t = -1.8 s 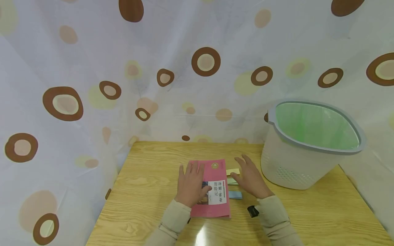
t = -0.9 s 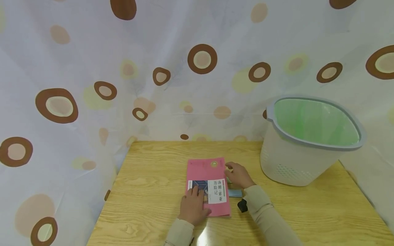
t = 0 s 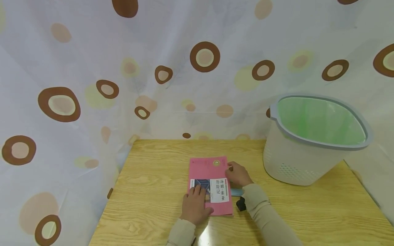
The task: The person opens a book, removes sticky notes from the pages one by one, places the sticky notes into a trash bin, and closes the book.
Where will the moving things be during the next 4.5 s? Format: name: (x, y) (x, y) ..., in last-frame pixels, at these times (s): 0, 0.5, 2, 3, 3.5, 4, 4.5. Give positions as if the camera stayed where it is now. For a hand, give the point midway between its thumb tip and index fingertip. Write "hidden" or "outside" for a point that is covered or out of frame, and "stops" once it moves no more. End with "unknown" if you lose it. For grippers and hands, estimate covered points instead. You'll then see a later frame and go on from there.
pink paperback book: (210, 186) (211, 185) (204, 183) (198, 184) (194, 183) stops
left hand: (213, 195) (213, 195) (200, 182) (197, 190) (191, 191) (198, 194) (198, 193)
right hand: (230, 165) (231, 164) (204, 173) (204, 183) (209, 192) stops

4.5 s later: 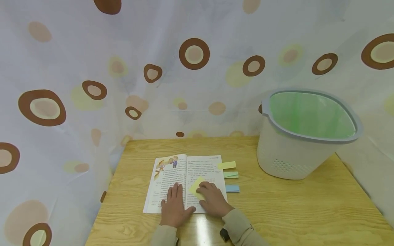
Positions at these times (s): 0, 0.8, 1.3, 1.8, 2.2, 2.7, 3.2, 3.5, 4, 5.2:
right hand: (203, 193) (203, 192) (208, 176) (222, 165) (233, 159) (231, 158) (229, 160) stops

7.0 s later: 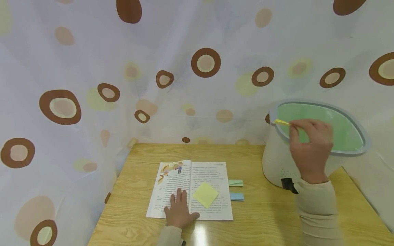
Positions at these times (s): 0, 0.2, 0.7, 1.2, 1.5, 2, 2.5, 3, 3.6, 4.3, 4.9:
narrow yellow sticky tab: (284, 123) (322, 118) (325, 125) (323, 123) hidden hidden hidden hidden hidden hidden hidden
right hand: (294, 123) (331, 117) (334, 120) (328, 118) (328, 118) (315, 124) (274, 140) (227, 172) (213, 187) (211, 191) (211, 193)

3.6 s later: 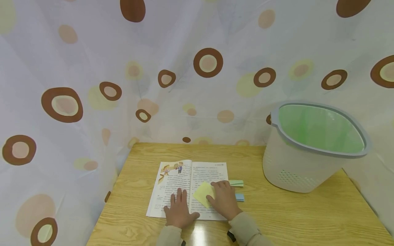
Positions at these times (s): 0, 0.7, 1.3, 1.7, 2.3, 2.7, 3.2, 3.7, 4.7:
square yellow sticky note: (204, 194) (203, 194) (203, 195) (203, 196) (203, 195) (211, 188) (221, 180) (268, 146) (325, 122)
right hand: (213, 187) (211, 191) (211, 193) (210, 194) (211, 190) (220, 185) (229, 177) (275, 147) (336, 125)

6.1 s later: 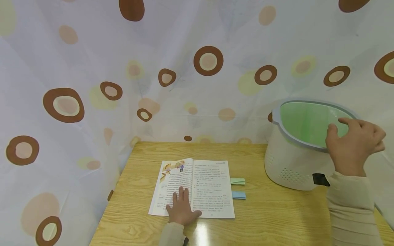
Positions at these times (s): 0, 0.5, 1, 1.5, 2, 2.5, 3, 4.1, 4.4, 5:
right hand: (339, 119) (324, 129) (257, 160) (236, 180) (234, 179) (232, 181) (232, 179) (231, 178) (225, 178) (203, 187)

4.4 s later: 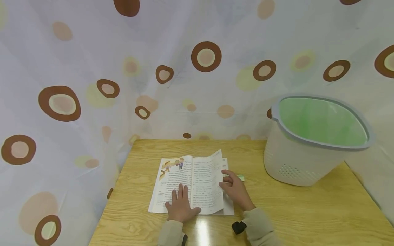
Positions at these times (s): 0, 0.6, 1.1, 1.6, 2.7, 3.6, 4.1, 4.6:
left hand: (198, 193) (195, 192) (163, 180) (189, 182) (196, 192) stops
right hand: (224, 175) (202, 185) (191, 195) (191, 202) (203, 212) stops

